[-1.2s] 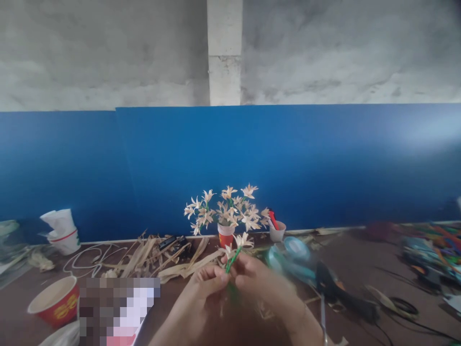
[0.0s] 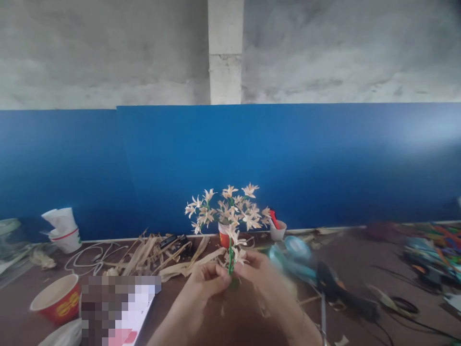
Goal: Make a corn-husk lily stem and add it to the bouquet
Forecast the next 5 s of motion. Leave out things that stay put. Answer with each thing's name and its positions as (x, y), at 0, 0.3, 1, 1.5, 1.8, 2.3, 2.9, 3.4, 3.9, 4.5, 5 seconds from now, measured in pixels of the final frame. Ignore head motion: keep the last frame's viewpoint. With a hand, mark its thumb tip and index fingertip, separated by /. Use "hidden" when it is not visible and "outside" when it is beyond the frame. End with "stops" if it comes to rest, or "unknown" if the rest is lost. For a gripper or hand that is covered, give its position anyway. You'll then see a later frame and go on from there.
corn-husk lily sprig with green stem: (233, 255) (232, 254) (243, 261) (239, 258) (236, 257) (224, 249) (232, 254) (242, 254) (230, 249) (226, 248) (254, 245)
left hand: (234, 275)/(227, 281) (234, 276)/(227, 282) (238, 282)/(232, 289) (235, 277)/(231, 285) (236, 281)/(231, 285) (229, 268)/(227, 278) (232, 275)/(227, 283) (232, 275)/(233, 279) (225, 266)/(218, 272) (222, 261)/(217, 267) (245, 262)/(243, 267)
right hand: (233, 265)/(236, 268) (236, 268)/(241, 274) (231, 276)/(234, 278) (231, 267)/(229, 271) (231, 274)/(233, 276) (228, 268)/(230, 267) (232, 269)/(231, 271) (230, 262)/(235, 269) (231, 261)/(234, 277) (225, 265)/(229, 273) (248, 253)/(248, 254)

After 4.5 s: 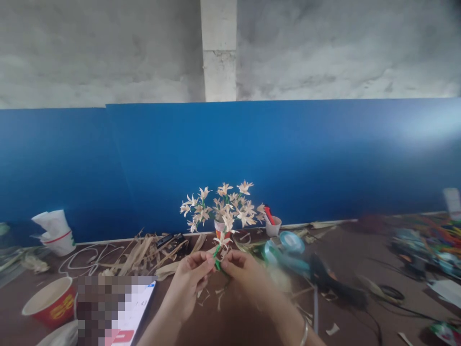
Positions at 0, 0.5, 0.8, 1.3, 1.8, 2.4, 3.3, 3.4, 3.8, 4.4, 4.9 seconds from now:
corn-husk lily sprig with green stem: (221, 245) (249, 241) (253, 238) (231, 232) (221, 239) (238, 251) (239, 250) (239, 250) (239, 249) (232, 244) (243, 251)
left hand: (217, 257)/(212, 264) (239, 258)/(238, 263) (235, 253)/(239, 257) (231, 246)/(224, 253) (217, 256)/(210, 265) (228, 275)/(224, 281) (229, 273)/(222, 279) (230, 273)/(222, 279) (231, 276)/(226, 275) (226, 270)/(228, 276) (225, 270)/(229, 273)
right hand: (220, 261)/(224, 269) (242, 249)/(242, 250) (245, 241)/(243, 243) (235, 256)/(237, 260) (226, 267)/(232, 275) (225, 260)/(227, 271) (224, 257)/(225, 260) (225, 257)/(224, 260) (226, 257)/(227, 262) (226, 262)/(223, 257) (225, 256)/(229, 264)

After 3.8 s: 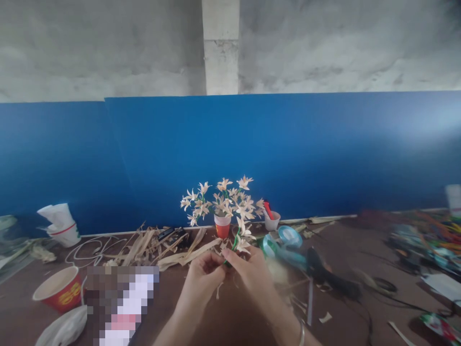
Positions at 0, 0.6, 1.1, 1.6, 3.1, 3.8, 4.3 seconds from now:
corn-husk lily sprig with green stem: (237, 242) (231, 238) (241, 244) (234, 242) (219, 237) (231, 246) (236, 240)
left hand: (229, 268)/(224, 267) (225, 262)/(227, 268) (224, 262)/(228, 265) (232, 265)/(231, 273) (223, 255)/(219, 261) (231, 267)/(228, 272) (228, 265)/(231, 271)
right hand: (224, 249)/(225, 254) (224, 254)/(222, 250) (223, 249)/(227, 257) (226, 259)/(234, 268) (227, 259)/(233, 262) (229, 260)/(227, 264) (223, 251)/(232, 262)

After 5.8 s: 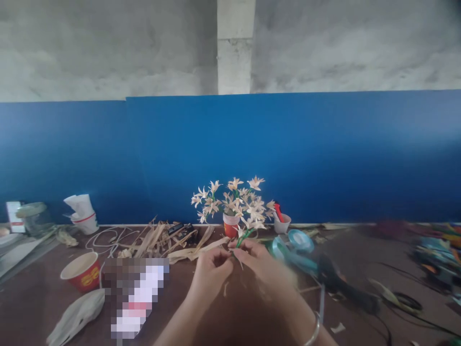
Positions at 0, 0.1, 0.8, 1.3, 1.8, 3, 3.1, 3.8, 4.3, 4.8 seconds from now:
corn-husk lily sprig with green stem: (243, 237) (239, 235) (247, 241) (246, 239) (249, 237) (253, 246) (251, 244) (264, 259) (265, 261) (266, 257)
left hand: (233, 259)/(234, 267) (232, 254)/(232, 263) (240, 257)/(234, 265) (235, 260)/(234, 267) (234, 263)/(235, 270) (233, 274)/(234, 274) (235, 272)/(236, 275) (239, 286)/(245, 302) (244, 281)/(239, 291) (246, 298)/(248, 305)
right hand: (233, 249)/(235, 256) (234, 251)/(235, 254) (237, 251)/(235, 253) (234, 251)/(239, 259) (234, 249)/(238, 257) (242, 258)/(240, 259) (241, 258)/(240, 259) (255, 284)/(249, 294) (251, 282)/(248, 290) (258, 282)/(254, 293)

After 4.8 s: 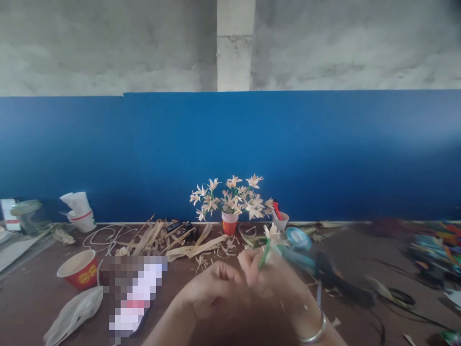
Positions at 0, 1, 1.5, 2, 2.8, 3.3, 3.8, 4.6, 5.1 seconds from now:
corn-husk lily sprig with green stem: (264, 254) (257, 249) (256, 243) (252, 236) (251, 235) (257, 239) (252, 242) (260, 254) (251, 244)
left hand: (244, 294)/(246, 301) (245, 268)/(241, 289) (246, 272)/(240, 281) (240, 257)/(237, 272) (239, 258)/(237, 277) (234, 248)/(236, 276) (239, 254)/(238, 271) (235, 256)/(227, 263) (227, 247)/(224, 255)
right hand: (256, 278)/(252, 289) (244, 268)/(250, 277) (241, 258)/(248, 264) (238, 249)/(247, 263) (239, 251)/(240, 261) (242, 261)/(242, 269) (238, 270)/(239, 277) (240, 272)/(240, 276) (230, 256)/(231, 262)

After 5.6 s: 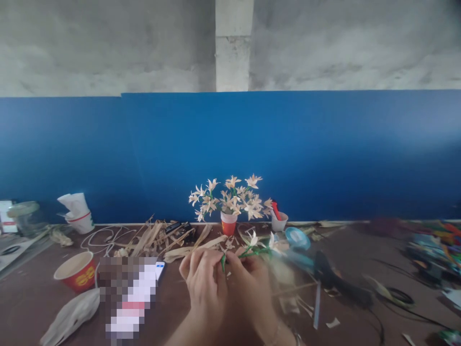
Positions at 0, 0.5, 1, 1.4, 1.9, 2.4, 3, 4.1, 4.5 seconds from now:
corn-husk lily sprig with green stem: (252, 250) (248, 242) (253, 247) (250, 237) (251, 237) (247, 234) (243, 231) (245, 236) (212, 235)
left hand: (220, 261)/(226, 261) (218, 245)/(220, 252) (217, 255)/(224, 255) (223, 247)/(223, 256) (225, 256)/(230, 260) (228, 250)/(230, 255) (229, 251)/(229, 260) (227, 255)/(230, 263) (193, 246)/(191, 256)
right hand: (227, 253)/(226, 263) (227, 249)/(225, 250) (230, 245)/(229, 251) (232, 243)/(230, 250) (235, 243)/(235, 251) (232, 246)/(236, 255) (232, 248)/(230, 249) (230, 250)/(224, 256) (248, 276)/(251, 293)

